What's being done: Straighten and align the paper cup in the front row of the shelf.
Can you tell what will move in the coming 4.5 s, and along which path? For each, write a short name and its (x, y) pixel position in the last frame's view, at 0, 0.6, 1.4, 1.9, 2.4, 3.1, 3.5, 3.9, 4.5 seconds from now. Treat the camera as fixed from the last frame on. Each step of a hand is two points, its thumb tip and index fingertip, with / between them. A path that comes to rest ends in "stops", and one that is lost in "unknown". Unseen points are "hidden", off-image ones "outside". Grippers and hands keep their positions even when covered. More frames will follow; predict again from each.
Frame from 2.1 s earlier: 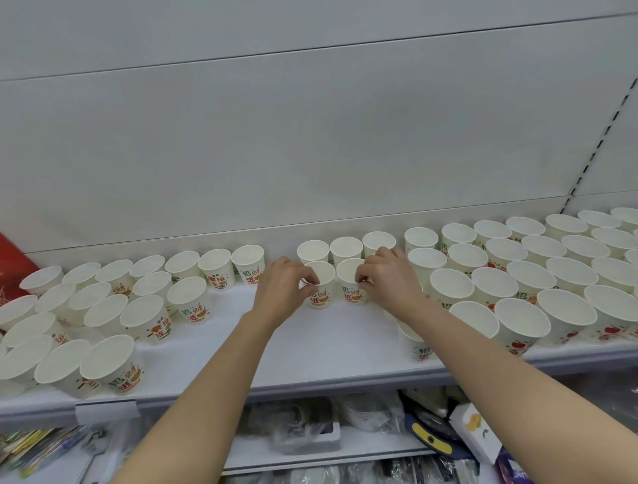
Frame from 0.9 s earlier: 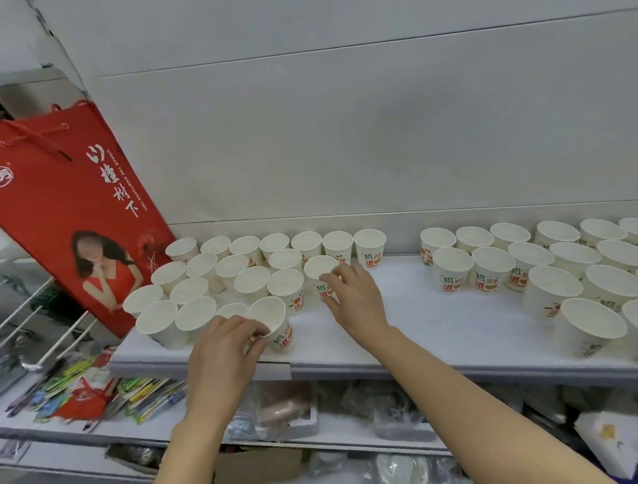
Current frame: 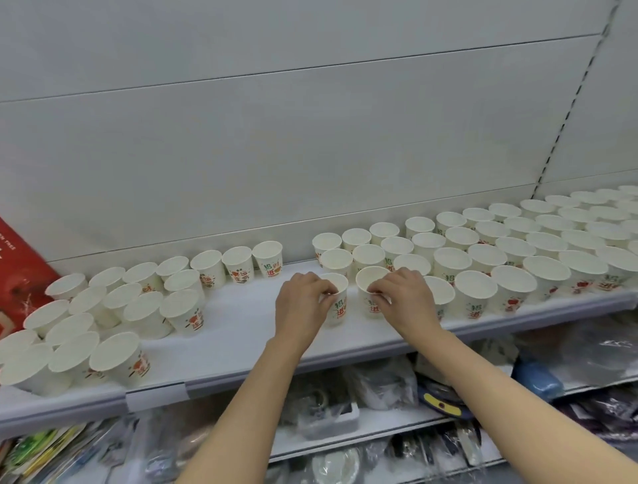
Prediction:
white printed paper cup: (334, 296) (345, 292) (344, 282) stops
white printed paper cup: (372, 289) (376, 289) (379, 279) stops
white printed paper cup: (120, 358) (120, 358) (120, 358) (123, 355) (120, 350) (338, 316) (352, 316) (358, 316) (352, 309)
white printed paper cup: (183, 311) (183, 311) (183, 311) (183, 311) (182, 310) (383, 308) (390, 310) (393, 309) (401, 306)
left hand: (336, 289)/(335, 285) (344, 295)/(342, 290) (250, 341)/(250, 335) (122, 364)/(118, 362) (106, 350)/(105, 351) (336, 317)/(329, 318) (350, 322)/(345, 319) (361, 322)/(355, 317) (297, 316)/(293, 304)
right hand: (375, 299)/(375, 294) (384, 296)/(383, 294) (348, 317)/(349, 312) (218, 333)/(217, 328) (190, 318)/(189, 314) (384, 319)/(386, 316) (391, 321)/(393, 316) (401, 322)/(401, 314) (338, 314)/(340, 307)

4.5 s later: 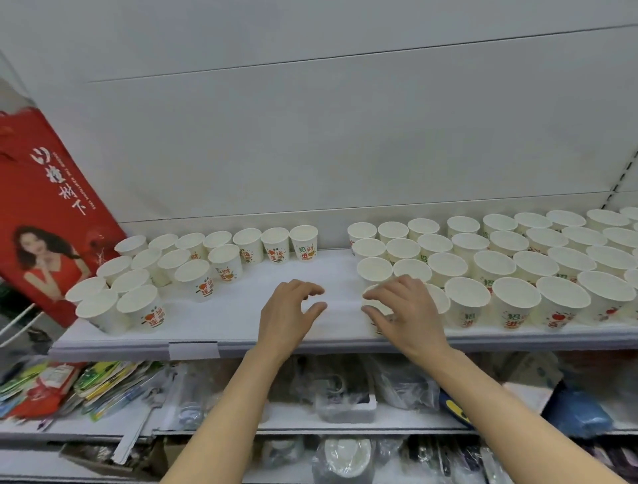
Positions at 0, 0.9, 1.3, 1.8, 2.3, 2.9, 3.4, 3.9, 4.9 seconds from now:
white printed paper cup: (276, 244) (277, 243) (301, 241) stops
white printed paper cup: (304, 242) (301, 240) (325, 237) (322, 239) (327, 237) stops
white printed paper cup: (194, 278) (194, 278) (194, 278) (194, 278) (200, 267) (212, 275) (294, 266) (300, 262) (302, 257)
white printed paper cup: (225, 261) (225, 261) (225, 261) (225, 261) (225, 261) (263, 258) (328, 261) (330, 259) (334, 255)
white printed paper cup: (142, 306) (142, 306) (142, 306) (142, 306) (142, 306) (142, 306) (142, 306) (142, 306) (78, 276)
left hand: (326, 299)/(323, 287) (270, 244)/(275, 243) (297, 238)/(299, 239) (277, 254)/(278, 240) (195, 273)/(197, 274) (208, 270)/(209, 269) (291, 264)/(292, 264) (293, 264)/(294, 252) (83, 290)/(81, 289)
right hand: (365, 302)/(368, 296) (310, 256)/(307, 246) (335, 250)/(331, 246) (328, 252)/(323, 243) (256, 271)/(254, 266) (266, 273)/(265, 269) (338, 281)/(332, 273) (344, 277)/(337, 269) (149, 340)/(147, 319)

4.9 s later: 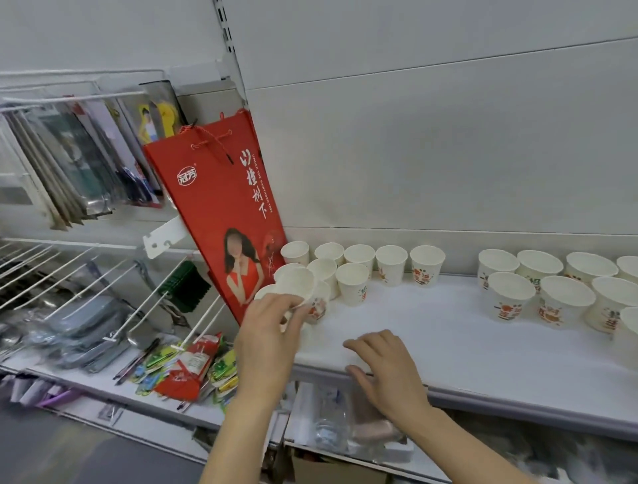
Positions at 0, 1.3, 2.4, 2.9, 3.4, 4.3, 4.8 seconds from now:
white printed paper cup: (297, 290) (528, 332) (534, 326) stops
white printed paper cup: hidden (587, 342) (603, 331) stops
white printed paper cup: (391, 263) (391, 263) (391, 263) (391, 263) (391, 263) (401, 266) (469, 326)
white printed paper cup: (427, 264) (427, 264) (427, 264) (427, 264) (427, 264) (425, 266) (524, 330)
left hand: (306, 308)/(302, 306) (530, 335)/(528, 332) (539, 304)/(532, 301) (495, 272)/(488, 269) (488, 267)/(489, 267) (395, 258)/(397, 260) (474, 311)/(475, 313)
right hand: (348, 368)/(348, 344) (596, 346)/(590, 339) (608, 302)/(604, 302) (578, 277)/(573, 274) (580, 270)/(574, 271) (439, 277)/(435, 274) (535, 338)/(537, 335)

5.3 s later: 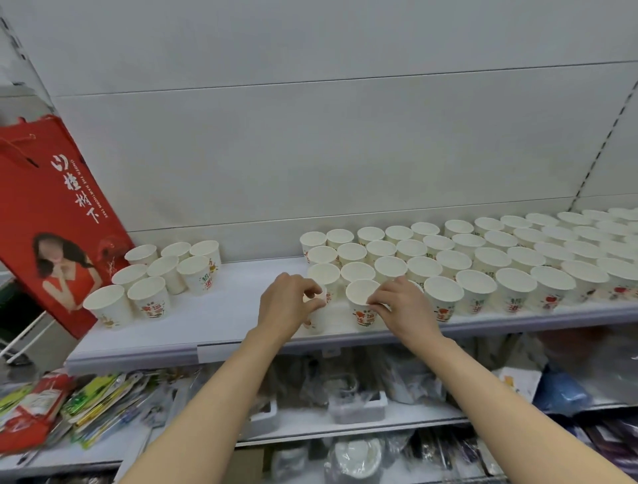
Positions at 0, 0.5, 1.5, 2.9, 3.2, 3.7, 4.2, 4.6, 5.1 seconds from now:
white printed paper cup: (313, 311) (321, 308) (320, 300) stops
white printed paper cup: (149, 297) (149, 297) (149, 297) (240, 257) (250, 254) (247, 246) stops
white printed paper cup: (166, 272) (166, 272) (166, 272) (276, 248) stops
white printed paper cup: (195, 273) (195, 273) (195, 273) (195, 273) (195, 273) (195, 273) (177, 273) (184, 272) (248, 276)
white printed paper cup: (206, 252) (206, 252) (206, 252) (206, 252) (206, 252) (206, 252) (208, 256) (216, 258) (274, 269)
left hand: (327, 294)/(320, 287) (324, 308)/(319, 304) (228, 327)/(229, 325) (238, 253)/(239, 255) (249, 255)/(250, 252) (225, 250)/(224, 246) (165, 268)/(163, 268) (168, 273)/(164, 273) (248, 267)/(250, 265)
right hand: (371, 310)/(371, 307) (376, 310)/(376, 307) (306, 329)/(308, 323) (287, 257)/(284, 256) (277, 255)/(278, 248) (278, 257)/(277, 248) (223, 263)/(217, 253) (222, 268)/(221, 266) (285, 280)/(281, 278)

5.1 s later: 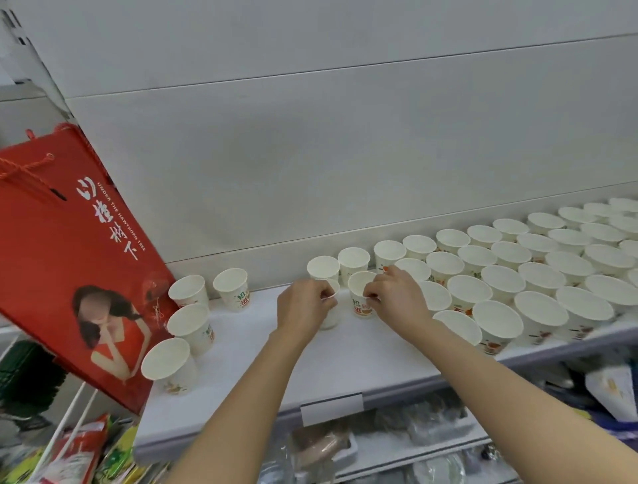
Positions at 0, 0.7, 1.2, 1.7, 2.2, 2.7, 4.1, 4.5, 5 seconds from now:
white printed paper cup: (327, 303) (330, 298) (330, 291) stops
white printed paper cup: (362, 293) (368, 291) (367, 288) (372, 283) stops
white printed paper cup: (169, 365) (169, 365) (169, 365) (171, 354) (171, 352) (145, 389) (340, 331) (340, 323) (344, 319)
white printed paper cup: (191, 327) (191, 327) (191, 327) (191, 327) (191, 327) (195, 330) (394, 320) (390, 320) (393, 309)
left hand: (333, 295)/(332, 292) (331, 298)/(331, 297) (317, 307)/(314, 299) (188, 368)/(176, 351) (154, 385)/(158, 372) (135, 406)/(133, 397) (340, 328)/(341, 323) (347, 327)/(342, 317) (199, 302)/(192, 289)
right hand: (375, 304)/(373, 303) (386, 298)/(382, 295) (371, 306)/(372, 297) (366, 301)/(366, 295) (277, 323)/(278, 318) (213, 339)/(210, 334) (405, 316)/(404, 318) (393, 325)/(391, 319) (298, 317)/(302, 315)

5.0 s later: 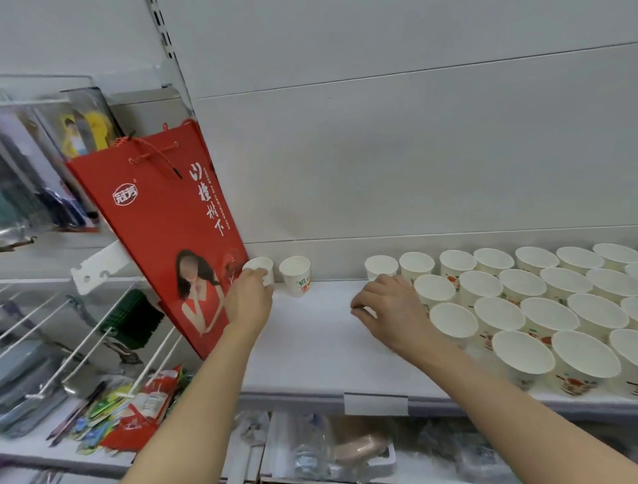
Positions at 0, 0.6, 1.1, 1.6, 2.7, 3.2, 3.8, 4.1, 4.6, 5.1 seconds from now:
white printed paper cup: (259, 270) (271, 285) (313, 317) (384, 373) (413, 359) (409, 361) (409, 361) (409, 361) (409, 361) (416, 359)
white printed paper cup: (295, 274) (294, 274) (356, 309) (460, 373) (466, 360) (457, 361) (457, 361) (457, 361) (457, 361) (466, 363)
left hand: (268, 283)/(263, 270) (261, 282)/(262, 282) (309, 323)/(310, 324) (389, 377)/(388, 371) (430, 388)/(411, 336) (390, 312)/(382, 310) (370, 267)/(363, 273) (382, 258)/(404, 277) (388, 270)/(372, 256) (426, 383)/(420, 371)
right hand: (355, 311)/(359, 310) (307, 289)/(302, 275) (359, 317)/(361, 316) (468, 379)/(471, 376) (473, 379)/(472, 370) (425, 376)/(424, 351) (431, 362)/(434, 324) (433, 362)/(436, 324) (457, 361)/(459, 326) (475, 377)/(476, 369)

